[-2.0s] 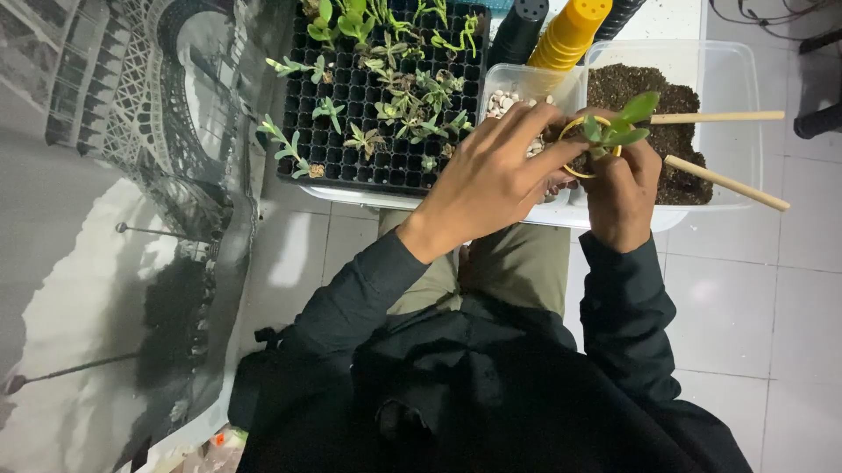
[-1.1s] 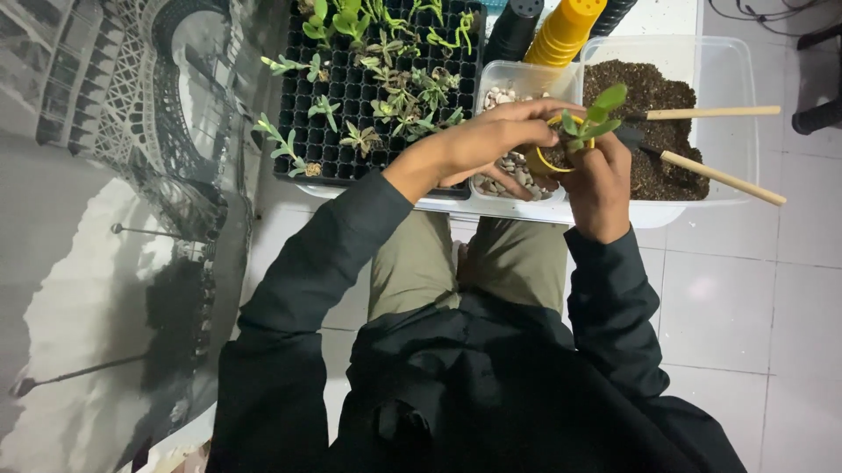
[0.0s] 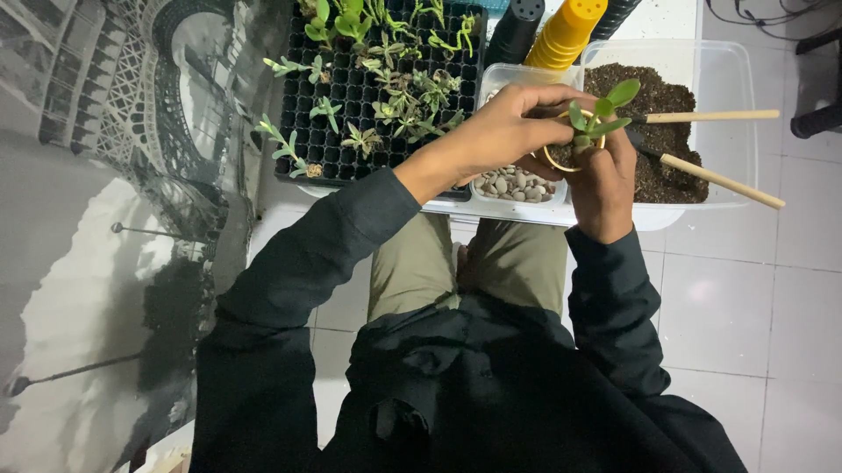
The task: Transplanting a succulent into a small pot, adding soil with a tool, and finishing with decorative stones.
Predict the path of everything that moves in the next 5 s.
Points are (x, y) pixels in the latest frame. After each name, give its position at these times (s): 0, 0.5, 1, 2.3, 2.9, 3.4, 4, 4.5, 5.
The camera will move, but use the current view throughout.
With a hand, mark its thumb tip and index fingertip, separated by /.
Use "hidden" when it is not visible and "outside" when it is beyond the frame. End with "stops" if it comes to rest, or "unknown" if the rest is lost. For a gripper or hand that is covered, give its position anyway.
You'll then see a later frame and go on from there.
small yellow pot: (570, 146) (577, 135) (580, 136) (583, 136) (589, 131) (589, 129) (588, 126) (580, 134) (574, 140)
green broad-leaved succulent: (600, 114) (603, 114) (606, 116) (608, 109) (612, 119) (618, 105) (621, 114) (619, 111) (606, 107)
left hand: (575, 129)/(600, 103) (578, 137)/(609, 103) (579, 135)/(600, 117) (590, 124)/(605, 122) (579, 130)/(602, 123) (588, 125)/(596, 126) (588, 126)/(603, 115) (584, 107)/(588, 128) (583, 129)/(589, 123)
right hand: (584, 144)/(572, 105) (583, 133)/(575, 101) (592, 130)/(582, 99) (601, 120)/(582, 97) (596, 135)/(580, 92) (596, 141)/(580, 92) (604, 106)/(576, 89) (599, 111)/(567, 93) (598, 116)/(562, 94)

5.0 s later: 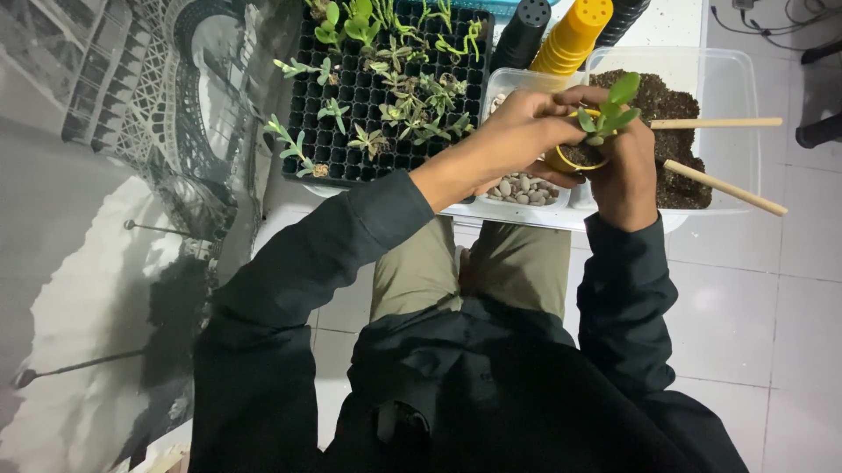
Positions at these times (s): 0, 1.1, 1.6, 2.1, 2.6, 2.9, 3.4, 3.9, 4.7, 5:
small yellow pot: (578, 145) (590, 134) (570, 118) (564, 131) (556, 142) (557, 141) (539, 144) (537, 131) (539, 143) (533, 134)
green broad-leaved succulent: (609, 113) (601, 85) (578, 76) (568, 91) (584, 108) (589, 105) (568, 112) (564, 106) (551, 102) (569, 107)
left hand: (586, 134)/(593, 129) (588, 130)/(603, 86) (572, 110)/(590, 95) (565, 132)/(576, 108) (561, 146)/(580, 123) (557, 179)/(569, 122) (562, 176)/(560, 118) (550, 159)/(539, 95) (558, 176)/(551, 111) (552, 169)/(528, 93)
right hand: (601, 121)/(567, 100) (602, 141)/(586, 73) (589, 135)/(575, 76) (583, 141)/(574, 98) (571, 137)/(589, 126) (575, 133)/(602, 123) (552, 142)/(596, 118) (550, 132)/(587, 117) (551, 133)/(567, 119) (560, 132)/(577, 131)

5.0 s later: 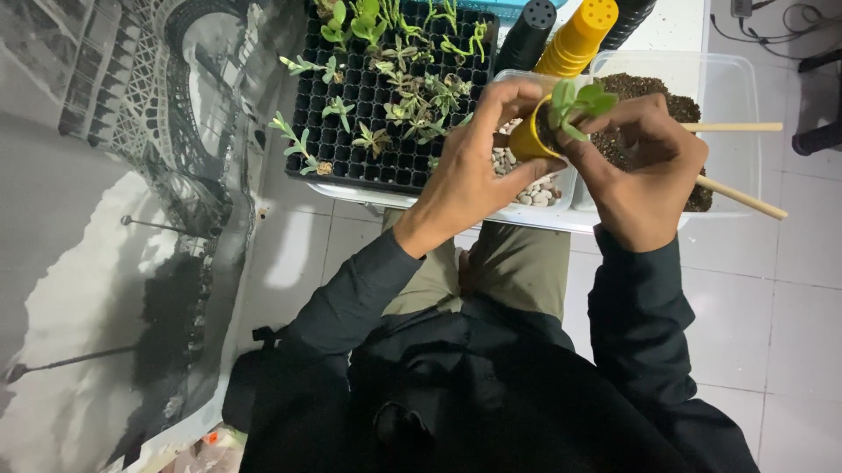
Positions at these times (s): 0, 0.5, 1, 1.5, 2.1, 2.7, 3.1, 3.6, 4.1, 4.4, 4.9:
green broad-leaved succulent: (576, 106) (582, 98) (590, 106) (587, 101) (596, 98) (605, 91) (600, 91) (601, 92) (605, 94) (601, 101) (584, 104)
left hand: (557, 169)/(536, 92) (548, 169)/(531, 135) (541, 157)/(533, 101) (537, 156)/(539, 106) (542, 166)/(538, 117) (549, 165)/(539, 124) (538, 157)/(534, 127) (543, 162)/(535, 130) (550, 159)/(548, 125) (542, 160)/(544, 126) (542, 158)/(538, 116)
right hand: (567, 131)/(584, 131) (567, 127)/(588, 130) (568, 125)/(585, 104) (566, 129)/(601, 101) (556, 120)/(608, 67) (562, 114)/(655, 51) (560, 116)/(643, 57) (562, 119)/(644, 61) (563, 122)/(647, 60) (571, 125)/(594, 98) (559, 134)/(579, 101)

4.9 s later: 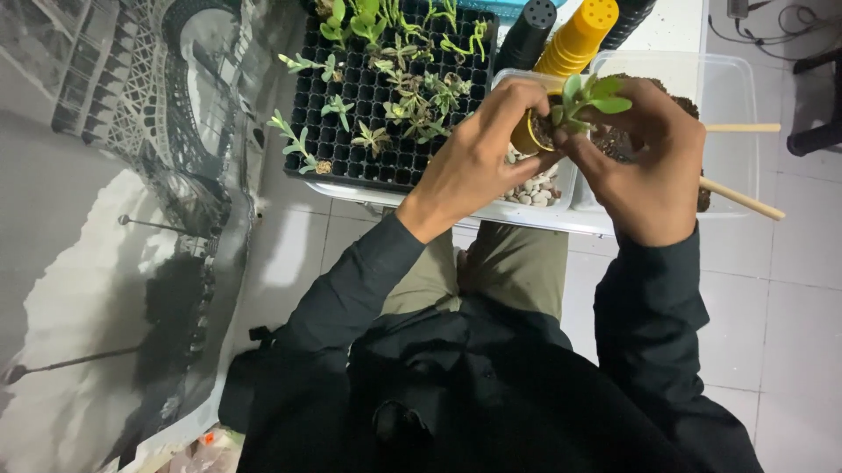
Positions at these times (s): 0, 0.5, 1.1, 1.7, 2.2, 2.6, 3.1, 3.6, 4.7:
green broad-leaved succulent: (587, 101) (553, 75) (568, 90) (587, 101) (582, 101) (587, 103) (584, 96) (577, 103) (577, 101)
left hand: (543, 156)/(540, 113) (537, 149)/(546, 119) (542, 148)/(553, 120) (553, 148)/(545, 113) (554, 154)/(547, 125) (556, 160)/(549, 132) (559, 160)/(557, 127) (558, 163)/(537, 127) (551, 146)/(542, 104)
right hand: (561, 131)/(581, 98) (571, 114)/(599, 87) (585, 127)/(607, 42) (603, 100)/(602, 98) (570, 117)/(591, 102) (585, 117)/(589, 99) (591, 112)/(576, 95) (591, 108)/(578, 95) (588, 122)/(605, 118)

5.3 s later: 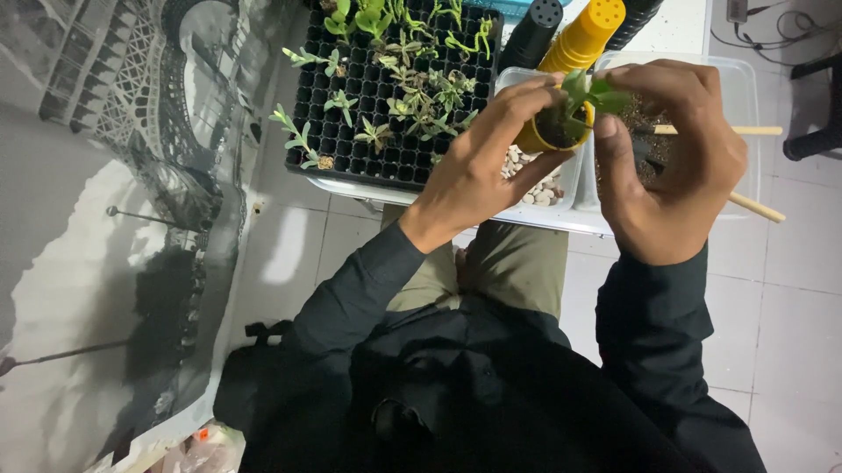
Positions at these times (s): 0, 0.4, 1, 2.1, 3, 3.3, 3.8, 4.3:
small yellow pot: (555, 124) (553, 122) (554, 122) (560, 129) (640, 126) (642, 124) (639, 125) (635, 130)
green broad-leaved succulent: (584, 99) (580, 95) (587, 99) (590, 105) (670, 106) (669, 98) (669, 100) (666, 107)
mini shovel with wooden handle: (737, 198) (737, 198) (737, 198) (704, 182) (707, 198) (710, 196) (748, 204) (773, 184)
left hand: (566, 154)/(556, 92) (559, 150)/(553, 97) (556, 154)/(555, 99) (567, 165)/(561, 107) (639, 159)/(653, 102) (638, 159)/(652, 98) (636, 159)/(651, 100) (630, 165)/(647, 105)
right hand: (604, 108)/(613, 82) (610, 110)/(614, 84) (637, 122)/(682, 39) (725, 189)/(734, 166) (750, 220)/(748, 212) (748, 216)/(743, 208) (800, 234)/(792, 225) outside/(820, 222)

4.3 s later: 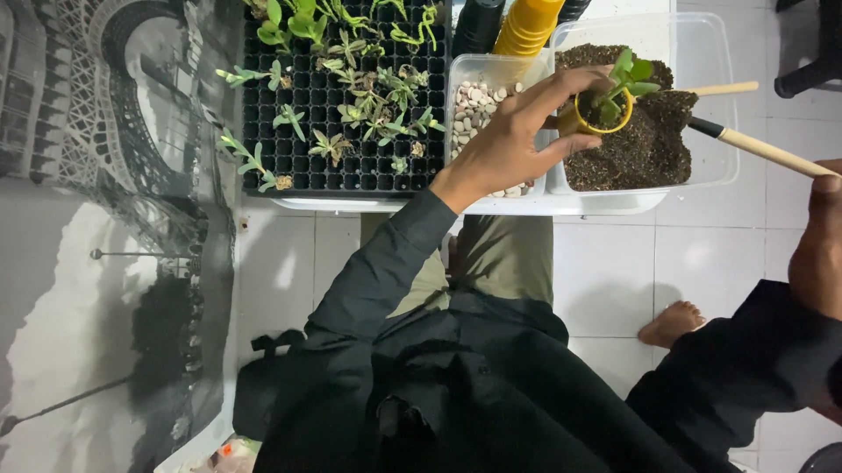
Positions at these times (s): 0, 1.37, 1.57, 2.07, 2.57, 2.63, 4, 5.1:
small yellow pot: (596, 110) (594, 118) (592, 116) (592, 116) (590, 114) (590, 114) (589, 101) (586, 94)
green broad-leaved succulent: (625, 81) (624, 90) (623, 88) (624, 87) (623, 85) (623, 85) (617, 67) (614, 66)
mini shovel with wooden handle: (753, 145) hidden (720, 135) (718, 130) (723, 133) (723, 133) (740, 155) (716, 167)
left hand: (596, 146)/(604, 83) (594, 151)/(604, 84) (594, 151)/(604, 86) (594, 149)/(603, 86) (593, 148)/(602, 82) (592, 149)/(602, 82) (590, 135)/(597, 71) (588, 124)/(595, 73)

